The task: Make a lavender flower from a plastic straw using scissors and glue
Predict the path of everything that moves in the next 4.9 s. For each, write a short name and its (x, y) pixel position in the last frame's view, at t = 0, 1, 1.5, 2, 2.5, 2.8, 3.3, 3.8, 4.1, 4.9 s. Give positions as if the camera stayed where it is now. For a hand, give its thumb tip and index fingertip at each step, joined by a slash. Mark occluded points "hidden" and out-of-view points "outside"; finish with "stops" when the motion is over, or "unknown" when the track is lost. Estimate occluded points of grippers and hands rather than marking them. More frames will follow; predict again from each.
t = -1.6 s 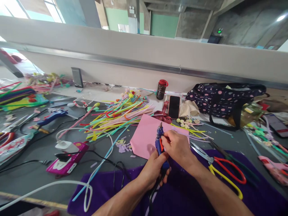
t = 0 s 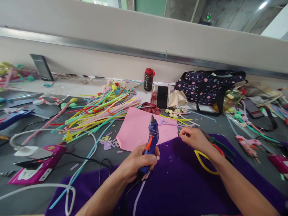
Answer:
blue hot glue gun with orange trigger: (153, 137) (135, 131) (151, 139) (183, 137) (179, 148) (179, 148) (173, 143) stops
long lavender pipe-cleaner stem: (142, 186) (142, 186) (142, 186) (142, 186) (143, 189) (142, 171) (139, 169) (141, 178) (143, 176) (144, 173)
left hand: (156, 159)/(158, 155) (144, 142)/(147, 141) (161, 160)/(166, 151) (153, 152)/(151, 157) (155, 161)/(154, 164) (153, 140)/(149, 140) (148, 137)/(146, 142) (159, 151)/(157, 153) (162, 155)/(159, 157) (157, 145)/(156, 151)
right hand: (183, 136)/(181, 139) (162, 127)/(158, 127) (151, 176)/(144, 166) (183, 159)/(180, 152) (185, 168)/(183, 166) (184, 164)/(182, 159) (179, 152)/(179, 148) (158, 140)/(157, 141) (159, 142)/(159, 144) (188, 142)/(186, 143)

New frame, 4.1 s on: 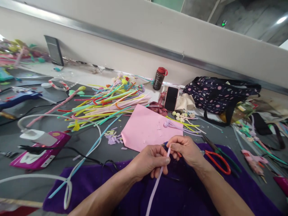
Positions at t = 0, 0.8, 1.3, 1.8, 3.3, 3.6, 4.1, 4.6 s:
blue hot glue gun with orange trigger: (165, 145) (165, 145) (165, 145) (165, 145) (179, 147) (184, 147) (205, 148) (232, 163)
long lavender pipe-cleaner stem: (157, 182) (161, 179) (164, 180) (163, 182) (144, 160) (145, 163) (146, 168) (142, 174)
left hand: (171, 160)/(167, 161) (168, 148)/(165, 154) (169, 149)/(165, 154) (169, 150)/(166, 156) (147, 130)/(145, 136) (148, 131)/(146, 136) (152, 135)/(149, 140) (152, 136)/(150, 142)
right hand: (169, 145)/(167, 147) (197, 149)/(193, 149) (190, 169)/(189, 160) (191, 171)/(190, 158) (186, 163)/(188, 161) (193, 161)/(193, 157) (198, 156)/(191, 159) (225, 179)/(211, 167)

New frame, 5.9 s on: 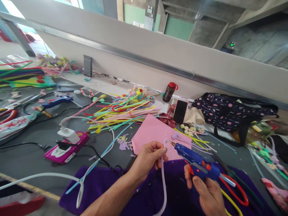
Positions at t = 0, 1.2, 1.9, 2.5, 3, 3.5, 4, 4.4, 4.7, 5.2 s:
right hand: (193, 177)/(185, 179) (191, 178)/(193, 188) (192, 178)/(192, 187) (195, 175)/(185, 169) (200, 173)/(187, 172) (199, 174)/(190, 184) (198, 173)/(190, 184) (197, 174)/(191, 186) (195, 175)/(190, 186) (195, 176)/(190, 187)

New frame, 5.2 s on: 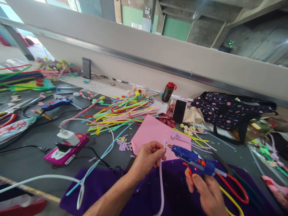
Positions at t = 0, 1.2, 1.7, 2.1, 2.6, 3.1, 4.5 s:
blue hot glue gun with orange trigger: (194, 163) (196, 162) (197, 161) (197, 161) (202, 162) (168, 172) (165, 172)
long lavender pipe-cleaner stem: (161, 178) (161, 179) (160, 178) (160, 178) (155, 176) (150, 169) (155, 176)
left hand: (166, 149)/(164, 152) (167, 150)/(164, 153) (168, 149)/(164, 153) (168, 149)/(164, 153) (161, 143)/(159, 148) (154, 137)/(152, 142) (161, 143)/(159, 148)
right hand: (194, 175)/(190, 186) (194, 173)/(191, 185) (195, 172)/(190, 183) (195, 173)/(190, 185) (199, 175)/(192, 164) (176, 184)/(173, 167) (166, 144)/(166, 147)

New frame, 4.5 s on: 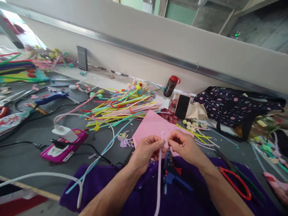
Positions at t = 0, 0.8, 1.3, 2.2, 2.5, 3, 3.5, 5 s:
long lavender pipe-cleaner stem: (159, 176) (159, 175) (158, 176) (152, 173) (155, 174) (154, 174) (157, 175) (156, 178)

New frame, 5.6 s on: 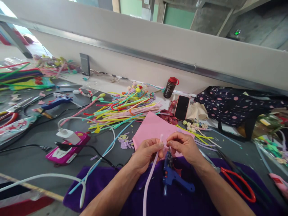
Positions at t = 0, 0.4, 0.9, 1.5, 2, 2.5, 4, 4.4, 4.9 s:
long lavender pipe-cleaner stem: (149, 178) (150, 177) (139, 177) (140, 177) (141, 178) (141, 180) (134, 171) (138, 170) (144, 171)
left hand: (164, 144)/(163, 150) (166, 146)/(163, 152) (165, 144)/(162, 153) (166, 145)/(162, 153) (169, 151)/(166, 160) (170, 152)/(166, 161) (164, 148)/(166, 157) (165, 149)/(167, 158) (165, 146)/(164, 152)
right hand: (168, 143)/(168, 143) (167, 146)/(169, 149) (172, 146)/(172, 147) (170, 147)/(170, 150) (175, 145)/(176, 147) (175, 147)/(174, 149) (176, 145)/(171, 140) (172, 151)/(167, 142) (176, 145)/(171, 133)

